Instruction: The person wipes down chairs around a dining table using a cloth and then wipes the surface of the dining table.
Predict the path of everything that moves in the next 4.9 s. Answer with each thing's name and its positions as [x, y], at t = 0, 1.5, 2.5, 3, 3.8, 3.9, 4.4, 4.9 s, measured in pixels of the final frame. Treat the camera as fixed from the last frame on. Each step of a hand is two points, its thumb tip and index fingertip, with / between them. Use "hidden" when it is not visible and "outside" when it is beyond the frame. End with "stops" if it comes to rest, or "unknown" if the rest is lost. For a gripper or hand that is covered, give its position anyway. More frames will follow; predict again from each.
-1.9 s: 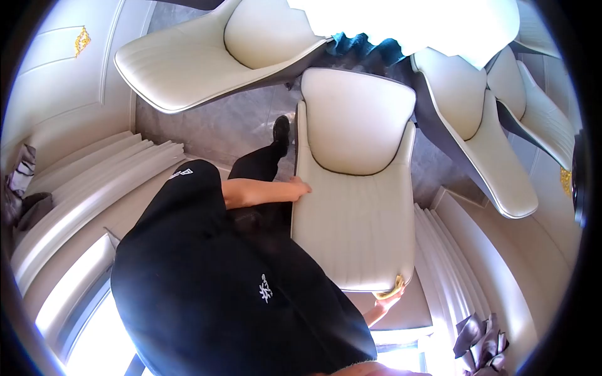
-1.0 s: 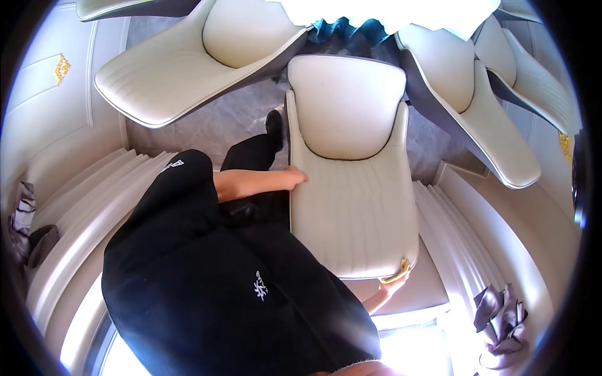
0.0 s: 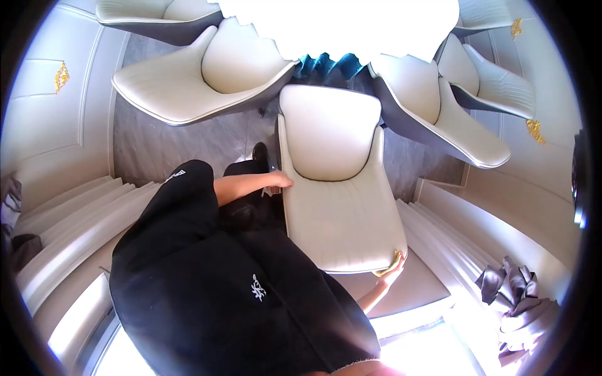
yellow cleaning cloth: [390, 265] [348, 276] [382, 264] [371, 272] [376, 276] [379, 285] [199, 169] [189, 86]
left hand: [293, 181]/[284, 181] [138, 128]/[147, 114] [307, 207]/[298, 206] [297, 203]/[277, 187] [256, 169]/[258, 166] [223, 156]/[226, 152] [99, 102]/[102, 98] [120, 79]/[120, 81]
right hand: [403, 252]/[397, 246] [372, 258]/[370, 256] [399, 243]/[401, 239] [392, 250]/[389, 246] [405, 267]/[398, 265] [410, 279]/[402, 277] [210, 136]/[221, 145] [197, 61]/[194, 68]

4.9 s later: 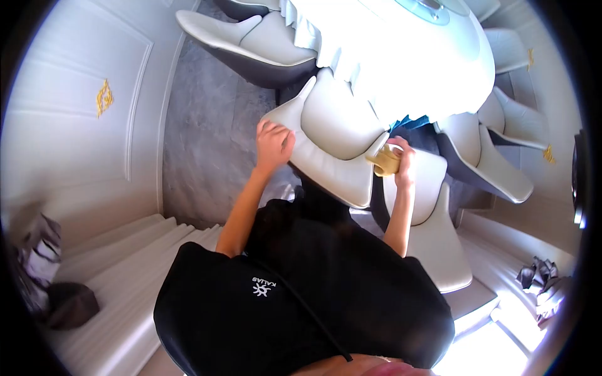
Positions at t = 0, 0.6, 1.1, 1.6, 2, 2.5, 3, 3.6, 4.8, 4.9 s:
yellow cleaning cloth: [384, 161] [366, 166] [292, 119] [319, 157] [304, 140] [302, 121] [324, 108] hidden [319, 80] [317, 78]
left hand: [294, 133]/[290, 135] [294, 126]/[297, 123] [253, 68]/[256, 74] [194, 32]/[195, 27] [200, 34]/[202, 30] [203, 30]/[203, 31] [207, 37]/[212, 23] [192, 32]/[188, 25] [207, 37]/[200, 27] [208, 38]/[200, 28]
right hand: [395, 141]/[387, 145] [364, 163]/[365, 170] [292, 118]/[295, 126] [314, 143]/[317, 147] [304, 137]/[307, 140] [303, 119]/[301, 124] [326, 111]/[328, 108] [334, 83]/[338, 82] [318, 82]/[322, 85] [316, 81]/[319, 83]

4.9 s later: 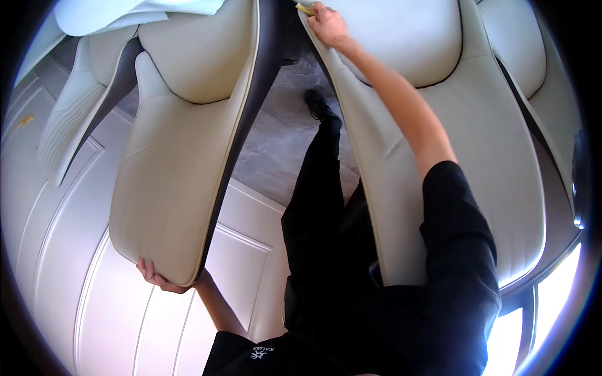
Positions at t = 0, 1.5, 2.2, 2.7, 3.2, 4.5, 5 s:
yellow cleaning cloth: [305, 9] [516, 265] [481, 62] [452, 9] [492, 90] outside hidden
left hand: [173, 256]/[153, 264] [158, 272]/[153, 256] [298, 287]/[286, 284] [320, 305]/[320, 303] [292, 250]/[291, 248] [149, 236]/[157, 216] [124, 232]/[145, 216]
right hand: [309, 16]/[316, 11] [529, 264]/[530, 257] [483, 44]/[483, 45] outside [493, 72]/[495, 72] unknown

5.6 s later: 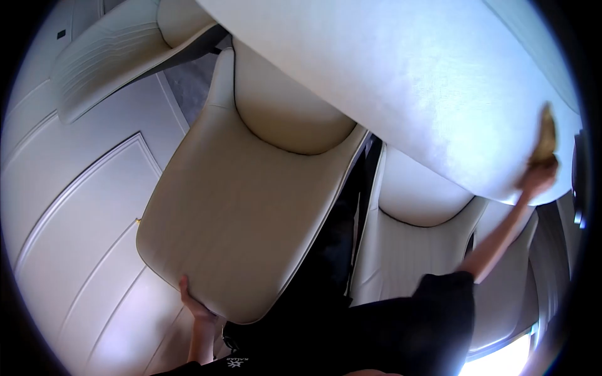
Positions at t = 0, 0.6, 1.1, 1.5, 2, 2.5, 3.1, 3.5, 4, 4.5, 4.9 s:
yellow cleaning cloth: [545, 141] [343, 35] [521, 100] [257, 28] [413, 204] [248, 327] [143, 228] [251, 227] [179, 163] [215, 55] [207, 71]
left hand: [182, 276]/[199, 261] [180, 271]/[189, 253] [179, 274]/[190, 257] [185, 272]/[192, 256] [185, 268]/[191, 250] [172, 289]/[180, 283] [132, 229]/[139, 223] [111, 180]/[119, 175] [95, 118]/[103, 116] [139, 126]/[143, 126] [149, 143]/[153, 141]
right hand: [526, 153]/[540, 156] [436, 60]/[444, 49] [483, 62]/[492, 69] [299, 11]/outside [432, 200]/[427, 200] [248, 335]/[243, 326] [143, 238]/[152, 231] [230, 228]/[243, 221] [167, 163]/[182, 152] [210, 75]/[216, 59] [205, 99]/[202, 81]

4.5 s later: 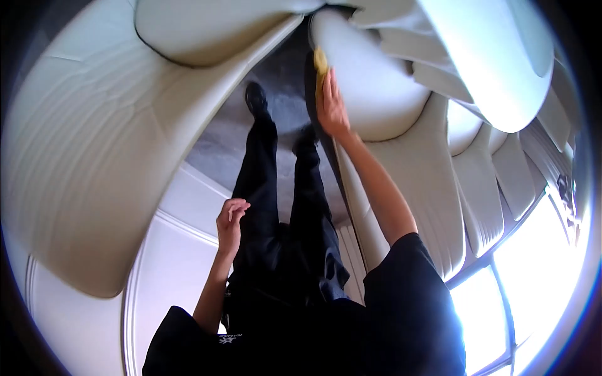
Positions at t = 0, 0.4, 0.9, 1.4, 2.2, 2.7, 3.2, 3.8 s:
yellow cleaning cloth: [321, 68] [311, 90] [338, 286] [431, 291] [435, 155] [429, 103] [316, 103] hidden
left hand: [239, 204]/[243, 200] [249, 214]/[254, 209] [260, 223]/[259, 215] [275, 254]/[272, 241] [343, 320]/[341, 310] [342, 302]/[365, 287] [341, 301]/[362, 288] [67, 278]/[46, 268]
right hand: [321, 94]/[330, 73] [318, 125]/[309, 104] [340, 301]/[323, 298] [418, 293]/[424, 292] [430, 158]/[432, 147] [431, 81]/[429, 76] [317, 86]/[319, 80] [320, 168]/[325, 162]

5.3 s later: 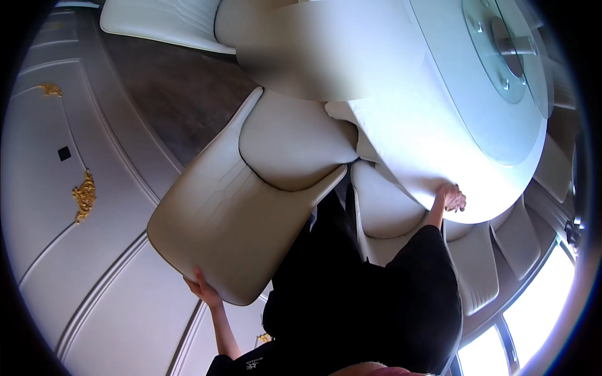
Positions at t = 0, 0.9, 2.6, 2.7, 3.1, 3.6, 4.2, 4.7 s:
yellow cleaning cloth: [458, 194] [466, 189] hidden hidden hidden hidden hidden [325, 192]

